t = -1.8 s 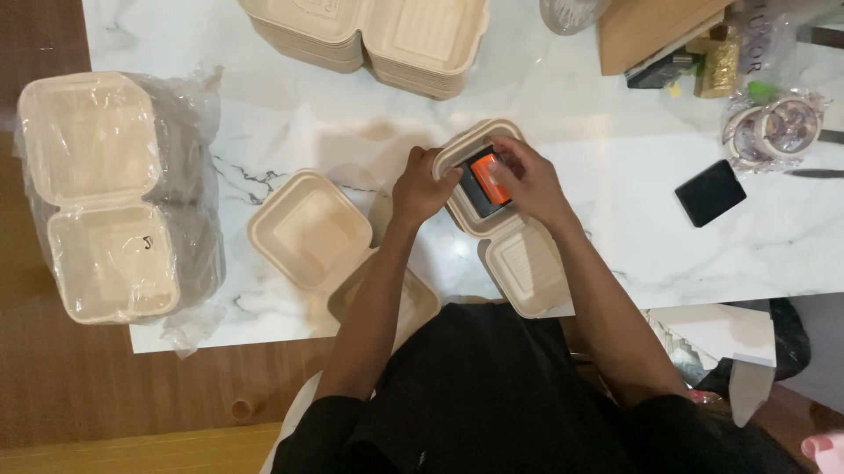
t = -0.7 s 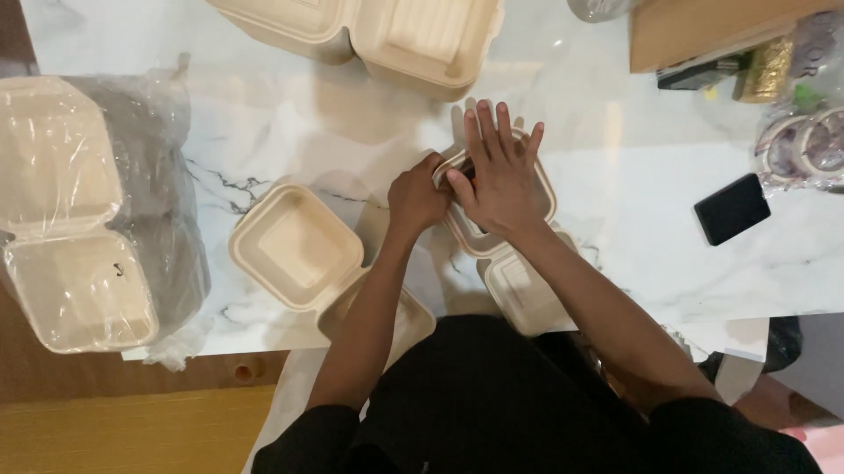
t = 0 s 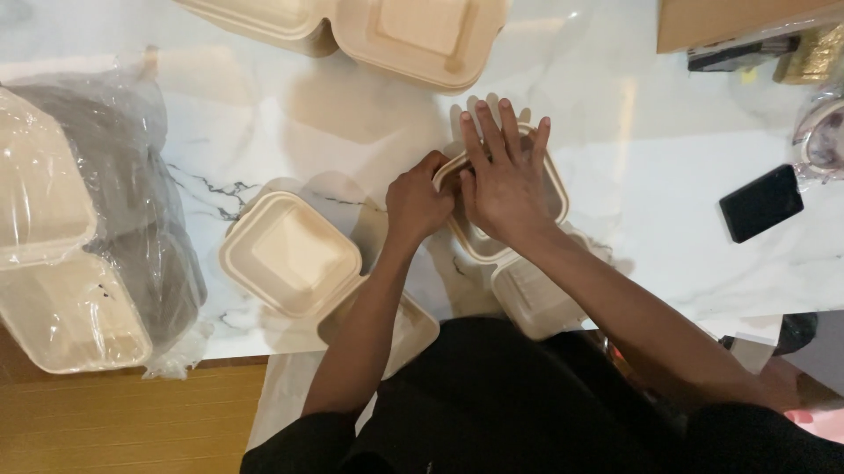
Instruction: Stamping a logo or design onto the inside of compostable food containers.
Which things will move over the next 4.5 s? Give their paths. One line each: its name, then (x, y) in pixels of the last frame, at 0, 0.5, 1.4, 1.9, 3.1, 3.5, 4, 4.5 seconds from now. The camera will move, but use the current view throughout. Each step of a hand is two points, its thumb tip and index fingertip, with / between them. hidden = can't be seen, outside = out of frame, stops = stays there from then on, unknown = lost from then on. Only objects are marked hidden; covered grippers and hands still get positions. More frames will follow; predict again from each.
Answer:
black stamp with orange handle: (488, 188) (491, 191) (501, 181) (678, 221) (647, 242) (649, 237) (641, 238) (645, 253)
beige clamshell container: (522, 249) (526, 251) (521, 255) (533, 174) (359, 25) (358, 62) stops
left hand: (444, 189)/(450, 175) (447, 192)/(450, 179) (455, 214)/(450, 224) (372, 138)/(384, 154) (386, 135)/(382, 75) (402, 129)/(385, 65) (229, 199)/(238, 180) (233, 244)/(228, 240)
right hand: (465, 175)/(465, 116) (465, 186)/(464, 121) (500, 174)/(524, 71) (708, 226)/(700, 212) (686, 241)/(685, 220) (688, 234)/(689, 210) (677, 236)/(679, 212) (683, 252)/(673, 227)

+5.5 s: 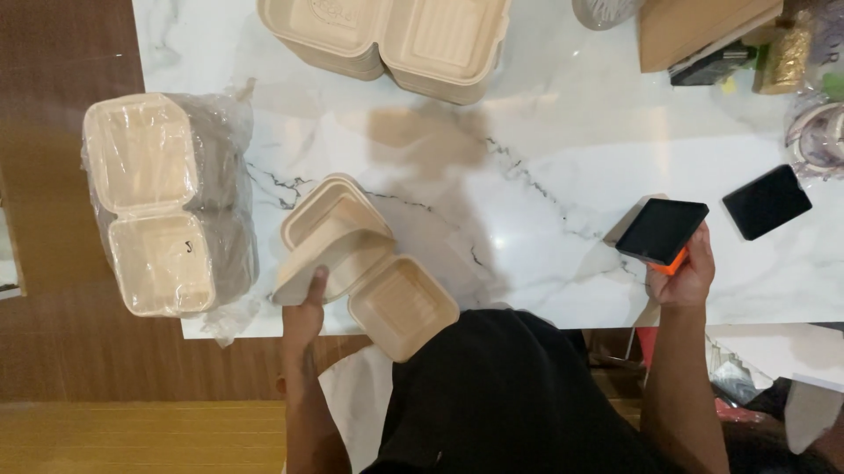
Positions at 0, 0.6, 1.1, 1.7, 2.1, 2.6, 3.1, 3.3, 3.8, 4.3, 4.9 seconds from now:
black stamp with orange handle: (663, 236) (675, 231) (704, 223) (539, 186) (537, 191) (530, 200) (532, 190) (529, 194) (529, 186) (525, 192) (535, 200)
beige clamshell container: (371, 274) (347, 245) (562, 241) (561, 243) (559, 241) (558, 244) (562, 246) (557, 250) (557, 251) (553, 253) (559, 259)
left hand: (321, 270)/(321, 265) (288, 245)/(302, 237) (512, 233)/(511, 239) (504, 179)/(503, 161) (507, 181)/(503, 165) (508, 179)/(507, 166) (505, 177)/(510, 166) (502, 192)/(509, 173) (506, 189)/(504, 185) (505, 189)/(500, 189) (513, 191)/(505, 189)
right hand: (698, 231)/(686, 216) (709, 228)/(698, 211) (742, 228)/(734, 201) (532, 197)/(539, 159) (530, 200)/(539, 161) (530, 159)/(545, 124) (503, 174)/(522, 124) (497, 190)/(508, 134) (498, 189)/(520, 130) (497, 192)/(518, 131) (520, 189)/(510, 136)

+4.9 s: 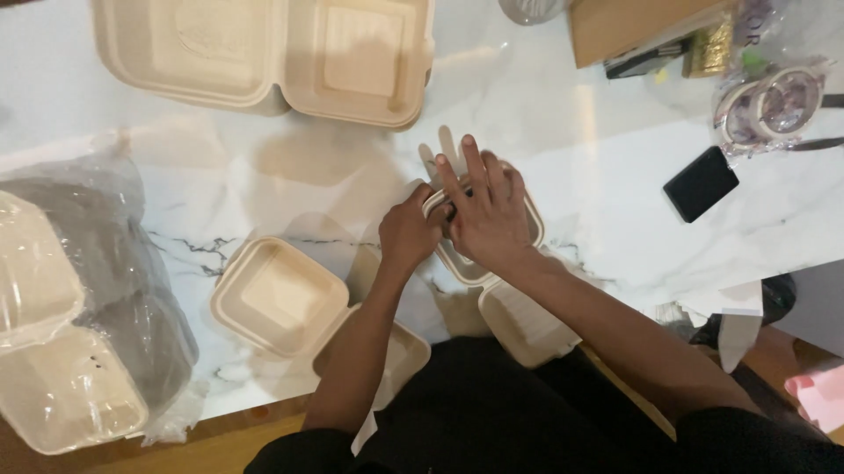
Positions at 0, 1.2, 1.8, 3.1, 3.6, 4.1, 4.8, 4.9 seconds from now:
black stamp with orange handle: (475, 221) (602, 225) (592, 236) (587, 237) (588, 240) (581, 236) (595, 230) (610, 222)
beige clamshell container: (506, 274) (293, 2) (286, 35) stops
beige clamshell container: (324, 330) (324, 330) (324, 330) (323, 336) (327, 339) (315, 331) (248, 261) (374, 226)
left hand: (447, 208)/(437, 203) (175, 41)/(233, 93) (206, 159)/(215, 158) (219, 298)/(212, 292) (180, 473)/(185, 322) (212, 366)/(231, 349) (181, 327)/(218, 325) (309, 266)/(319, 275)
right hand: (455, 208)/(437, 157) (636, 220)/(623, 215) (627, 222)/(614, 221) (621, 229)/(605, 220) (622, 230)/(607, 222) (617, 225)/(602, 219) (631, 219)/(615, 216) (644, 213)/(624, 210)

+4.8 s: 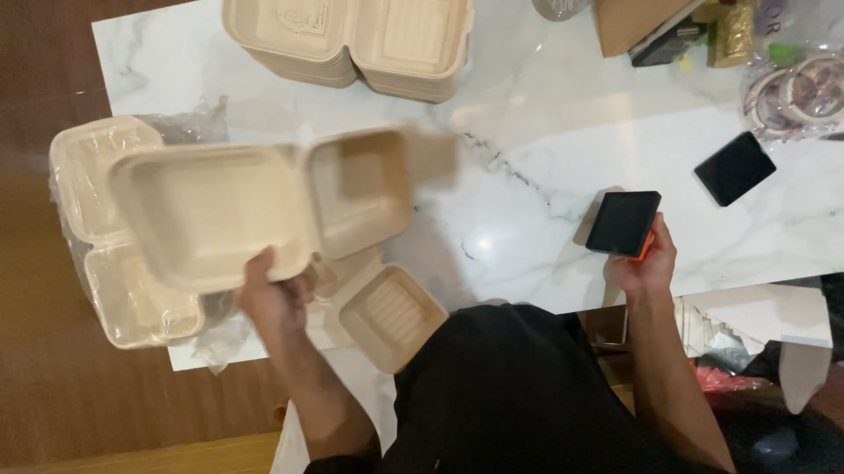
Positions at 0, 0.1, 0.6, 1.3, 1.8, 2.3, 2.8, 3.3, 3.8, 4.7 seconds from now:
black stamp with orange handle: (625, 226) (638, 216) (655, 174) (474, 193) (473, 194) (470, 198) hidden hidden hidden (484, 210)
beige clamshell container: (306, 204) (408, 192) (472, 205) (505, 238) (510, 238) (513, 237) (521, 253) (524, 249) (523, 251) (530, 242)
left hand: (251, 248)/(277, 258) (352, 219)/(360, 233) (435, 197)/(401, 197) (426, 191)/(415, 169) (440, 189)/(443, 179) (441, 200)/(443, 184) (451, 219)/(450, 214) (449, 220)/(449, 215) (453, 220)/(449, 219) (457, 209)/(442, 205)
right hand: (662, 215)/(645, 213) (672, 206)/(651, 203) (663, 190)/(716, 149) (472, 206)/(475, 164) (470, 206)/(472, 163) (442, 179)/(443, 143) (466, 213)/(438, 170) (467, 219)/(445, 180) (467, 218)/(439, 177) (470, 215)/(448, 154)

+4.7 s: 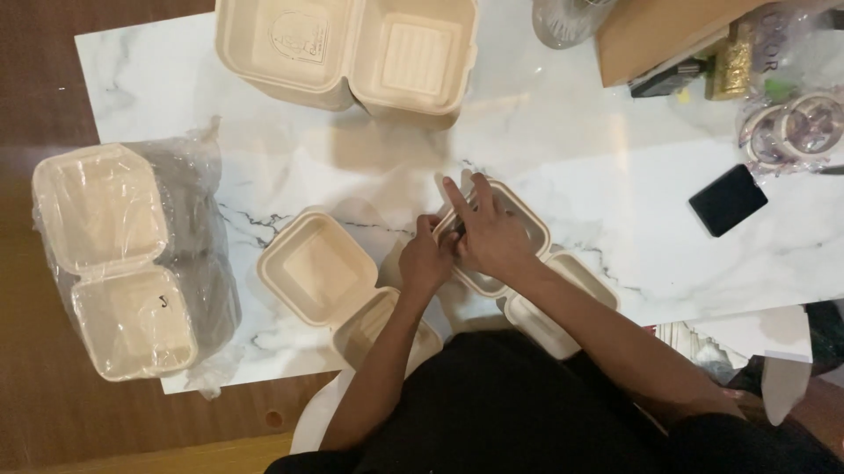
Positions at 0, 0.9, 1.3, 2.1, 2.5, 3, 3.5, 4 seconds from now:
black stamp with orange handle: (483, 237) (654, 235) (633, 245) (633, 242) (626, 247) stops
beige clamshell container: (527, 271) (509, 237) (378, 32) (348, 39) stops
beige clamshell container: (353, 309) (353, 309) (353, 309) (353, 309) (336, 314) (348, 319) (349, 311) (360, 307)
left hand: (453, 233)/(438, 226) (429, 229)/(433, 259) (287, 63)/(300, 80) (264, 230)/(264, 217) (267, 239)/(268, 240) (264, 280)/(268, 271) (285, 310)/(286, 300) (320, 326)/(322, 316)
right hand: (467, 240)/(447, 179) (684, 222)/(665, 215) (667, 236)/(654, 243) (670, 240)/(652, 226) (663, 245)/(645, 229) stops

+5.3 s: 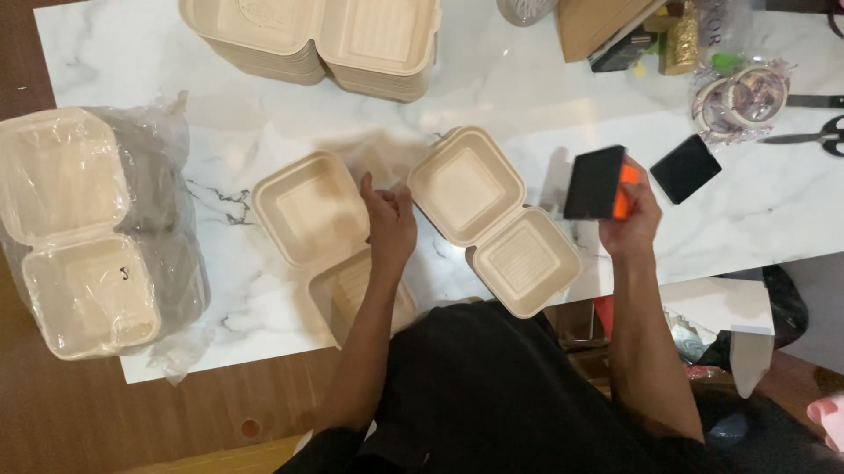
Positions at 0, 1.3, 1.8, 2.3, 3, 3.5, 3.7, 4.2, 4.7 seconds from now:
black stamp with orange handle: (604, 186) (449, 195) (451, 197) (447, 199) (447, 206) (451, 206) (453, 207) (458, 207) (636, 216)
beige clamshell container: (497, 228) (478, 244) (487, 249) (487, 252) (485, 256) (490, 260) (497, 260) (492, 246) (501, 250)
left hand: (403, 193)/(369, 179) (425, 192)/(417, 184) (431, 198)/(426, 191) (429, 203)/(423, 201) (430, 205)/(420, 203) (430, 210)/(422, 205) (434, 212)/(423, 207) (435, 227)/(410, 198) (459, 253)/(455, 270)
right hand: (626, 184)/(624, 157) (427, 176)/(431, 127) (417, 200)/(431, 137) (412, 211)/(430, 142) (443, 211)/(421, 149) (446, 218)/(422, 158) (442, 207)/(421, 155) (448, 206)/(432, 142) (671, 203)/(653, 194)

